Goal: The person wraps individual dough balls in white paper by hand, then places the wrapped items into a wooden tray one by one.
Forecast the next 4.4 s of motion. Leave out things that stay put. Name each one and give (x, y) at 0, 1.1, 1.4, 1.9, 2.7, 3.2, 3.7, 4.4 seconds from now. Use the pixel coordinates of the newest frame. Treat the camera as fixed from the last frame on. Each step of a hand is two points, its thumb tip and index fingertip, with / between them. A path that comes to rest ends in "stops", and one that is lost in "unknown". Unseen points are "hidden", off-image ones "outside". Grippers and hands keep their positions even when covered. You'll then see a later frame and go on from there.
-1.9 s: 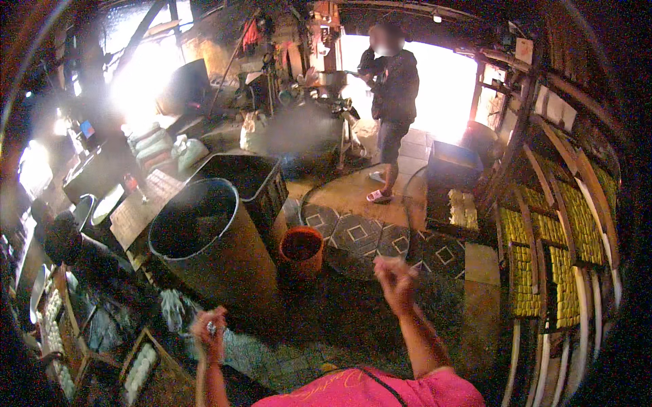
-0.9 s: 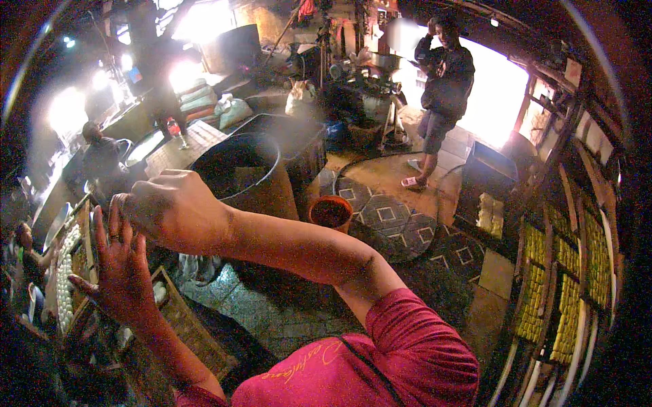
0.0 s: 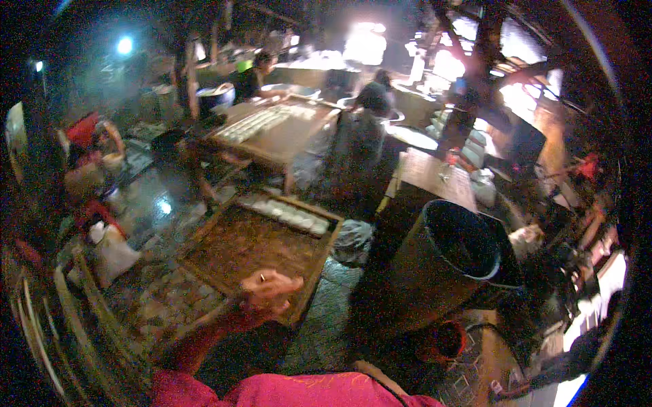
left hand: (284, 309)/(294, 285) (179, 338)/(173, 330) (167, 330)/(164, 327) (138, 302)/(138, 301) (169, 244)/(170, 245) (167, 231)/(169, 232) (172, 165)/(174, 166) (185, 129)/(187, 124)
right hand: (349, 358)/(344, 360) (234, 274)/(236, 268) (234, 266)/(240, 261) (242, 275)/(251, 265) (241, 271)/(253, 268) (234, 253)/(240, 254) (201, 140)/(204, 132) (211, 120)/(221, 106)

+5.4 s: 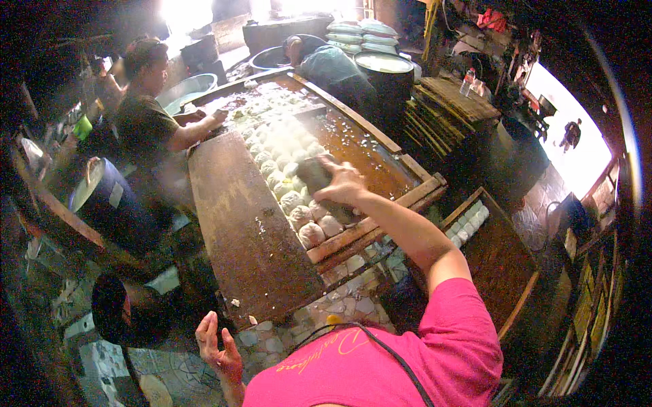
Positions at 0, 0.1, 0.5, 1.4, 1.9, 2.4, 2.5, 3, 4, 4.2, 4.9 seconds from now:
dark grey stone: (324, 187) (357, 178) (396, 178) (402, 174) stops
long wooden board: (248, 219) (248, 219) (248, 219) (248, 219) (248, 219) (245, 222) (241, 219) (241, 216) (304, 175) (301, 174) (278, 173)
left hand: (223, 330)/(214, 315) (229, 326)/(219, 311) (253, 307)/(247, 292) (241, 335)/(235, 321) (227, 316)/(223, 300) (220, 274)/(215, 269) (218, 269)/(215, 268) (216, 253)/(214, 259) (300, 203)/(285, 204) (295, 204)/(282, 206) (276, 196)/(256, 204)
right hand: (319, 200)/(322, 158) (348, 192)/(352, 153) (385, 181)/(391, 153) (417, 270)/(420, 261) (400, 289)/(400, 282) (312, 249)/(314, 244) (301, 248)/(304, 243) (294, 231)/(294, 237) (364, 198)/(367, 197) (359, 194)/(361, 194) (326, 178)/(328, 182)

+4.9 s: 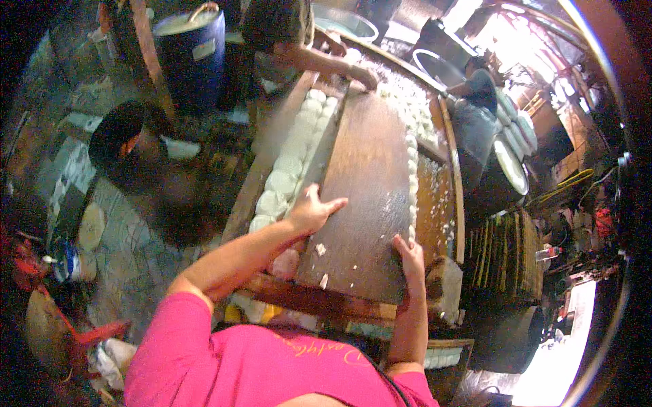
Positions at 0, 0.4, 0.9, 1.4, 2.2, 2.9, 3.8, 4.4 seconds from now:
dark grey stone: (444, 287) (444, 287) (444, 287) (444, 287) (444, 287) (444, 287) (441, 271) (436, 261)
long wooden board: (364, 188) (366, 187) (365, 185) (360, 188) (353, 187) (349, 199) stops
left hand: (342, 208)/(317, 191) (347, 206)/(321, 195) (327, 213)/(320, 203) (327, 207)/(318, 199) (331, 212)/(304, 197) (329, 234)/(300, 221) (217, 203)/(216, 188) (198, 198)/(198, 187)
right hand: (395, 236)/(392, 237) (403, 229)/(399, 240) (395, 231)/(394, 241) (390, 229)/(390, 238) (379, 243)/(380, 239) (381, 249)/(384, 260) (431, 278)/(463, 264) (430, 271)/(454, 247)

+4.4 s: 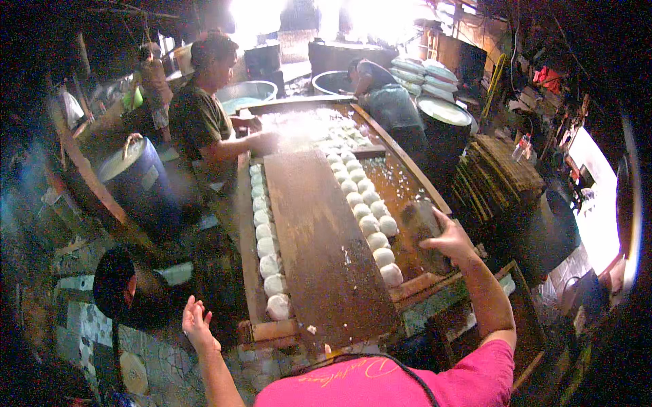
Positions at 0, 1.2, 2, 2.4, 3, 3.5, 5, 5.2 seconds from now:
dark grey stone: (425, 234) (341, 262) stops
white dough ball: (278, 306) (278, 306) (293, 296) (313, 293) (485, 373) (491, 330) (388, 336) (385, 326)
thin white wrapping cloth: (278, 306) (278, 306) (293, 295) (310, 294) (483, 373) (490, 327) (387, 335) (388, 347)
left hand: (197, 306)/(192, 298) (234, 389)/(234, 386) outside (257, 393)/(257, 390) (401, 369)/(400, 363) (466, 329)/(481, 326) (361, 324)/(378, 303) (352, 329)/(365, 300)
right hand: (425, 245)/(433, 212) (307, 275)/(309, 263) (301, 302)/(290, 289) (322, 299)/(320, 261) (480, 378)/(488, 367) (487, 338)/(495, 333) (404, 356)/(406, 349) (396, 395)/(395, 394)

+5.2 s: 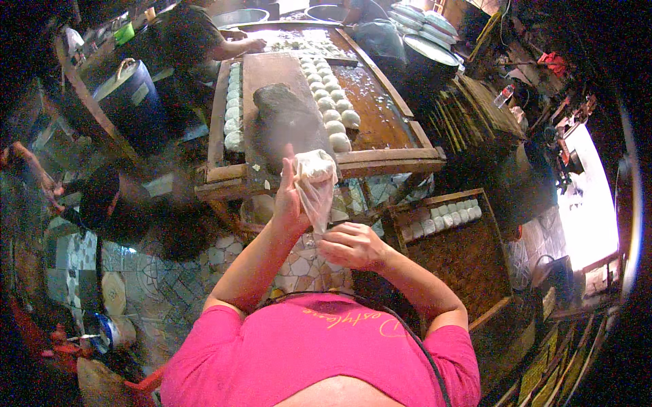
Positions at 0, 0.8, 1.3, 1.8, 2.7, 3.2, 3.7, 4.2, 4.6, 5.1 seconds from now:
white dough ball: (316, 168) (328, 209) (343, 225) (415, 251) (409, 245) stops
white dough ball: (235, 141) (235, 141) (235, 141) (235, 141) (255, 147) (264, 149) (246, 136) (422, 236) (412, 215) (341, 182)
thin white wrapping cloth: (317, 188) (323, 200) (327, 201) (326, 208) (261, 184) (182, 209) (164, 215) (334, 228) (394, 238) (326, 196)
left hand: (281, 158)/(299, 143) (310, 192)/(330, 179) (325, 208)/(340, 208) (308, 186)/(333, 187) (223, 171)/(254, 162) (157, 210)/(172, 193) (139, 219)/(159, 197) (311, 208)/(343, 211) (394, 201)/(412, 211) (345, 203)/(345, 179)
right hand: (327, 253)/(324, 246) (348, 139)/(342, 130) (365, 216)/(341, 211) (425, 246)/(418, 244) (422, 222)/(426, 222) (265, 149)/(258, 143) (247, 139)/(245, 117) (417, 232)/(430, 223) (430, 217)/(433, 214) (364, 191)/(364, 185)

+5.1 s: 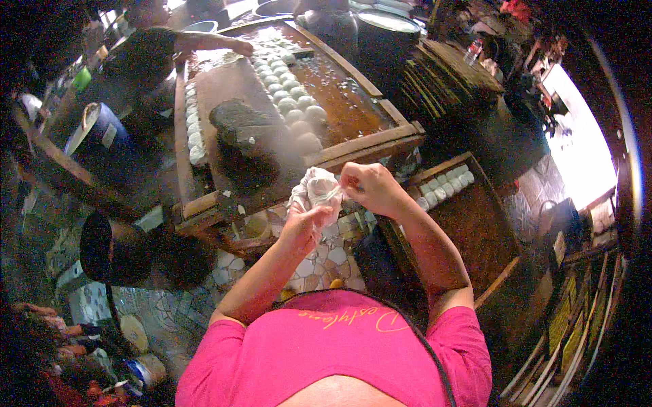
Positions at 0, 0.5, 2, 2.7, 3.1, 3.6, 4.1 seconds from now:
white dough ball: (321, 187) (285, 186) (329, 212) (418, 228) (410, 227) hidden hidden
white dough ball: (198, 156) (198, 156) (198, 156) (198, 156) (198, 156) (198, 156) (227, 150)
thin white wrapping cloth: (310, 203) (297, 202) (309, 202) (316, 214) (317, 206) (185, 204) (132, 264)
left hand: (330, 206)/(325, 182) (270, 182)/(296, 174) (301, 196)/(320, 193) (292, 195)/(311, 190) (290, 186)/(308, 182) (150, 213)/(173, 188) (112, 278)/(120, 256)
right hand: (347, 190)/(346, 183) (299, 182)/(299, 173) (353, 189)/(328, 198) (428, 226)/(425, 224) (419, 223)/(418, 225) (358, 138)/(356, 130) (226, 151)/(220, 145)

